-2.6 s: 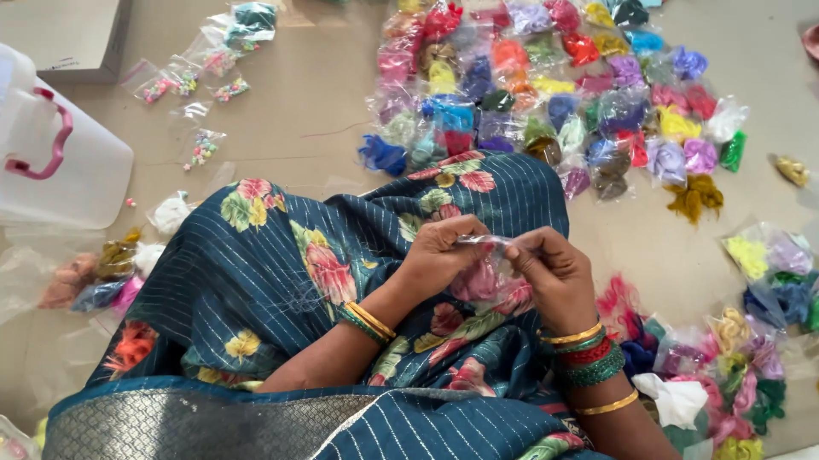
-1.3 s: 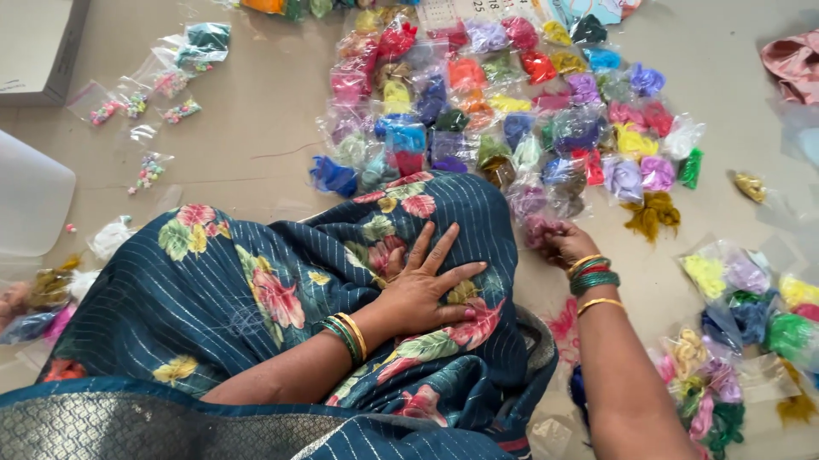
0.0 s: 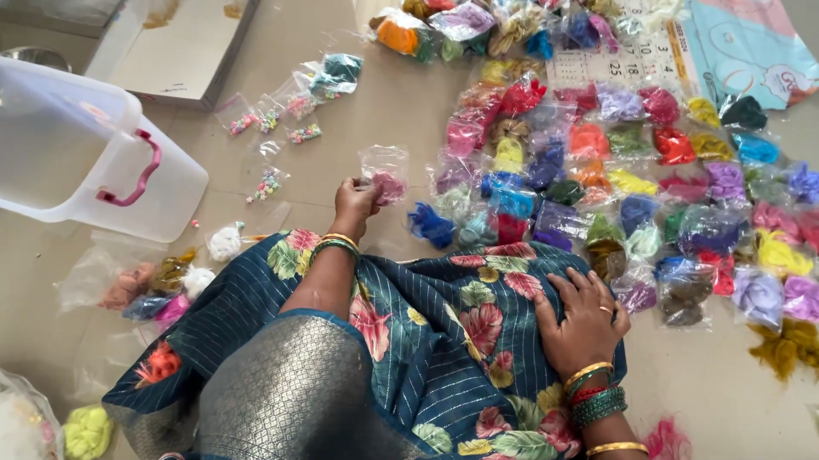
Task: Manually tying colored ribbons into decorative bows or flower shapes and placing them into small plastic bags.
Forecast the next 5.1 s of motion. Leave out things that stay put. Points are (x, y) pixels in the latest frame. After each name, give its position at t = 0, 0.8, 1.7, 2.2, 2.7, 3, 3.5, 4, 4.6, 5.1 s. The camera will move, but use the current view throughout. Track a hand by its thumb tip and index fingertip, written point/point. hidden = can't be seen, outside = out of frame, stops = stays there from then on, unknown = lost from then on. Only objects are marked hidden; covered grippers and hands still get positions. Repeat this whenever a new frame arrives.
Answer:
small bag of pink thread: (385, 181) (399, 193) stops
mustard thread bundle: (783, 348) (783, 348) (783, 348) (674, 369) outside outside outside outside outside outside
left hand: (382, 184)/(371, 181) (539, 290)/(518, 228) (550, 367)/(559, 337) (570, 354)/(576, 324) (584, 360)/(593, 340) (541, 372)/(552, 342) (523, 355)/(535, 333) (514, 336)/(521, 322) (531, 394)/(539, 373) (532, 379)/(528, 366)
right hand: (539, 300)/(554, 277) (553, 289)/(567, 271) (691, 369)/(775, 323) (680, 375)/(682, 362) (626, 402)/(626, 402) (590, 401)/(592, 399) (565, 376)/(564, 353) (570, 406)/(565, 362) (564, 399)/(562, 374) (552, 404)/(556, 385)

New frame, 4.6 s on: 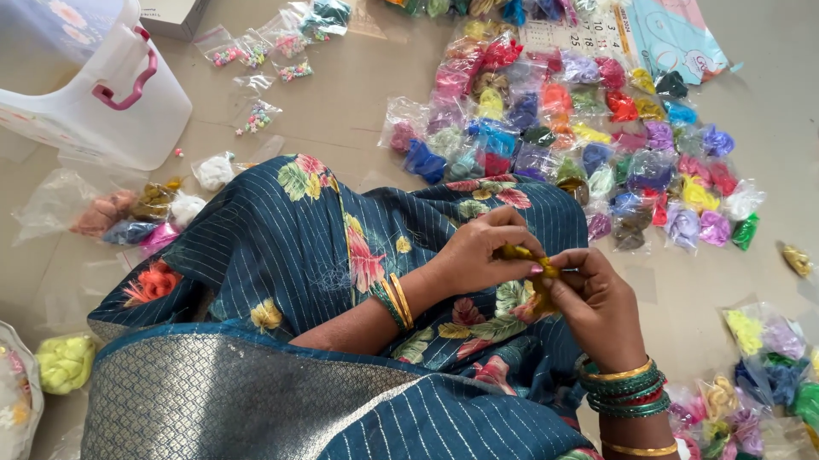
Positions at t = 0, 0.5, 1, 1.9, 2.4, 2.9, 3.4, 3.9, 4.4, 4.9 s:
mustard thread bundle: (537, 273) (538, 289) (538, 277) (590, 262) (644, 259) (607, 287) (671, 332) hidden hidden hidden
left hand: (532, 270)/(540, 252) (527, 271)/(523, 262) (531, 255)/(535, 255) (522, 253)/(520, 240) (545, 298)/(553, 288) (530, 281)/(540, 276) (502, 298)/(524, 244) (500, 297)/(518, 242) (508, 296)/(527, 240) (505, 294)/(525, 241)
right hand: (554, 282)/(552, 263) (546, 282)/(550, 266) (557, 275)/(557, 265) (576, 266)/(555, 247) (614, 254)/(588, 256) (546, 270)/(517, 259) (663, 314)/(657, 321) (713, 400)/(721, 404) (571, 370)/(574, 363) (651, 416)/(657, 411)

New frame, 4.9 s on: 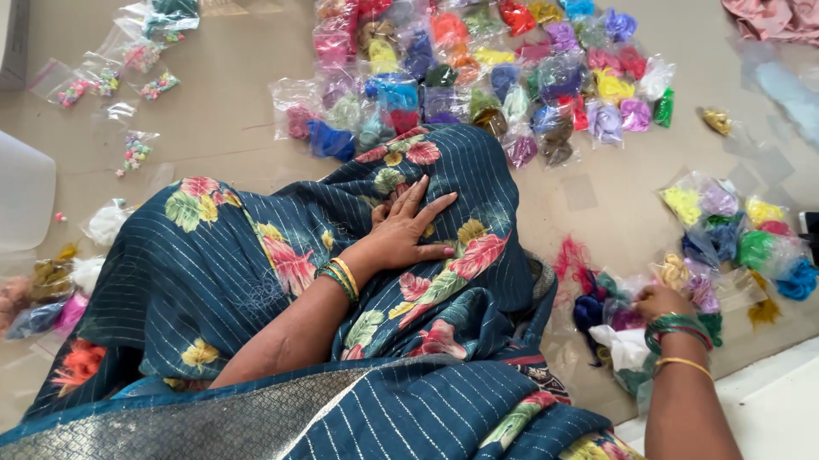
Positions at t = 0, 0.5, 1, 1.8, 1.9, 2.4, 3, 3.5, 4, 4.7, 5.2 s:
mustard thread bundle: hidden hidden hidden hidden hidden hidden (694, 235) (714, 237) (737, 239) (770, 224) (782, 209)
clear plastic zip bag: hidden hidden hidden hidden hidden (667, 205) (665, 226) (661, 243) (693, 242) (717, 246) (730, 237)
lemon yellow thread bundle: (682, 204) (682, 204) (682, 204) (682, 204) (682, 204) (660, 203) (649, 231) (652, 252) (649, 263) stops
left hand: (450, 257)/(453, 197) (449, 255)/(452, 196) (448, 255)/(452, 197) (476, 279)/(487, 212) (475, 277)/(499, 234) (472, 270)/(486, 232) (474, 267)/(487, 231) (473, 259)/(487, 226) stops
right hand: (631, 309)/(636, 302) (634, 316)/(639, 298) (627, 332)/(627, 321) (663, 255)/(670, 234) (655, 243)/(661, 213) (647, 230)/(656, 212) (667, 236)/(670, 234) (674, 252)/(673, 253) (716, 245)/(726, 238) (743, 246)/(782, 223) (764, 233)/(769, 196)

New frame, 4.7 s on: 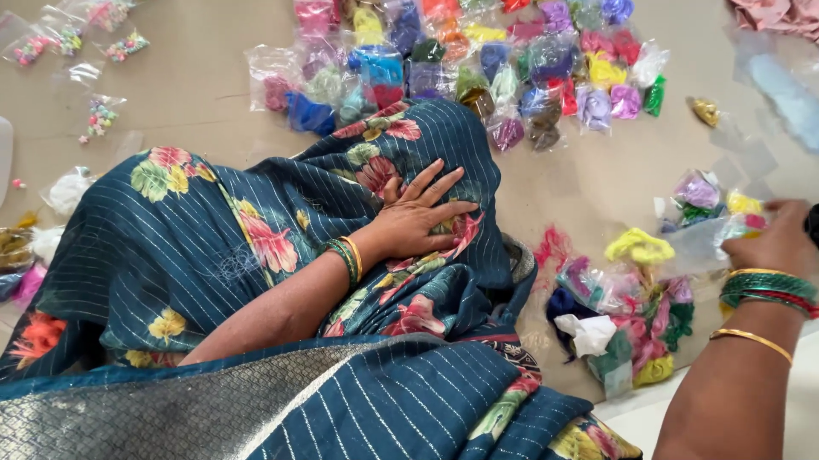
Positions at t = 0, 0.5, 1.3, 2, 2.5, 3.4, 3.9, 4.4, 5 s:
mustard thread bundle: (755, 222) (766, 208) (806, 198) (608, 209) (528, 203) (436, 191) (430, 211) (420, 217) (449, 220)
clear plastic zip bag: (701, 243) (714, 234) (741, 209) (525, 193) (476, 219) (419, 262) (400, 265) (399, 244) (449, 216)
left hand: (452, 247)/(471, 213) (454, 246)/(474, 212) (460, 244)/(480, 210) (483, 196)/(495, 196) (477, 223)/(468, 224) (435, 201)/(422, 188) (418, 189)/(414, 180) (421, 192)/(416, 183) (461, 248)/(467, 188)
right hand: (727, 243)/(766, 221) (747, 232)/(755, 195) (777, 216)/(757, 200) (588, 216)/(592, 208) (500, 229)/(480, 214) (431, 207)/(436, 173) (438, 235)/(437, 205) (437, 250)/(428, 223) (466, 242)/(459, 224)

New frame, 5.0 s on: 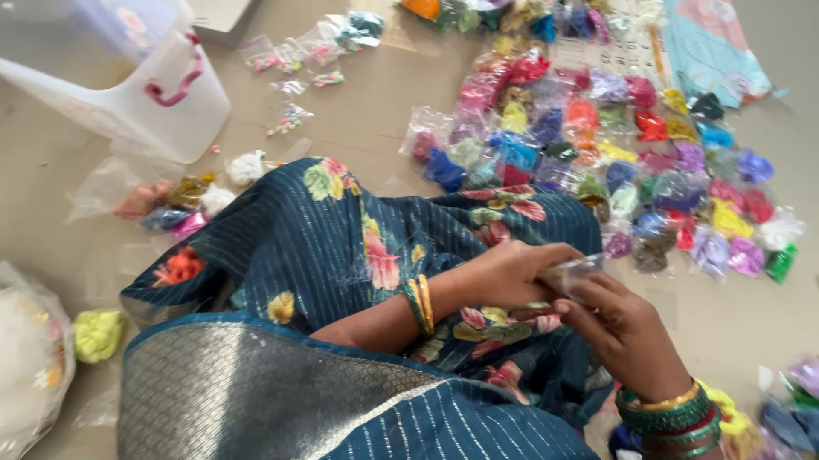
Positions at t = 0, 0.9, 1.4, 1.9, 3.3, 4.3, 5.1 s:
mustard thread bundle: (553, 281) (550, 291) (416, 93) (420, 91) (427, 93) stops
clear plastic zip bag: (563, 277) (552, 279) (419, 86) (417, 83) (426, 87) stops
lemon yellow thread bundle: (719, 409) (719, 409) (719, 409) (719, 409) (676, 383) (656, 400) (656, 400)
left hand: (559, 309)/(581, 260) (546, 262)/(557, 251) (407, 77)/(405, 69) (411, 68)/(404, 72) (394, 215)/(394, 188) (540, 297)/(566, 239) (514, 316)/(537, 276)
right hand: (567, 305)/(563, 288) (583, 269)/(585, 277) (526, 257)/(541, 226) (528, 240)/(541, 212) (686, 397)/(694, 390) (693, 386)/(710, 375) (686, 365)/(713, 351)

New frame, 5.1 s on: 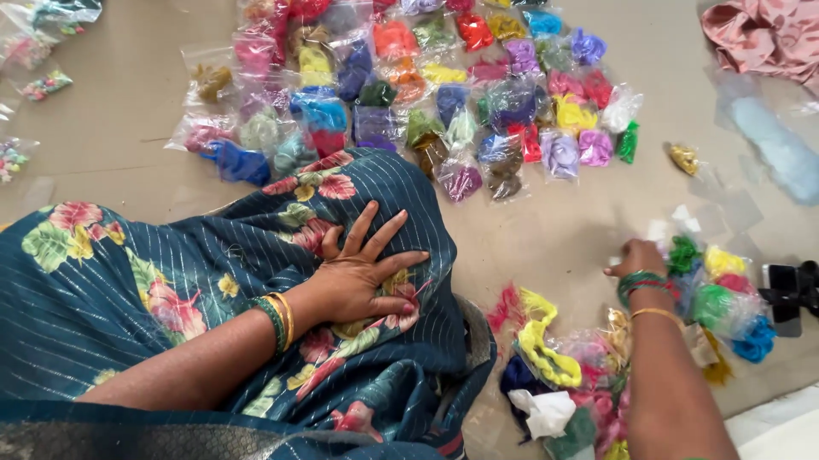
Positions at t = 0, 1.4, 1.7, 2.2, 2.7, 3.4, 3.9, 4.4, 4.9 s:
lilac thread bundle: hidden (429, 274) (424, 262) (428, 249) (417, 240) (428, 250) (429, 257) (459, 254) (608, 294)
small crinkled clear bag: hidden (429, 274) (424, 262) (425, 257) (415, 243) (426, 256) (423, 260) (417, 255) hidden
left hand: (408, 314)/(421, 262) (383, 279)/(384, 275) (373, 267)/(372, 268) (373, 275)/(390, 248) (380, 278)/(378, 237) (393, 286)/(394, 263) (383, 268)/(395, 261) (372, 251)/(381, 254) (475, 343)/(492, 276)
right hand: (605, 273)/(625, 252) (416, 286)/(422, 274) (420, 290)/(417, 282) (412, 294)/(407, 271) (408, 278)/(419, 271) (418, 274)/(411, 257) (399, 292)/(404, 271) (449, 291)/(454, 275) (580, 313)/(568, 271)

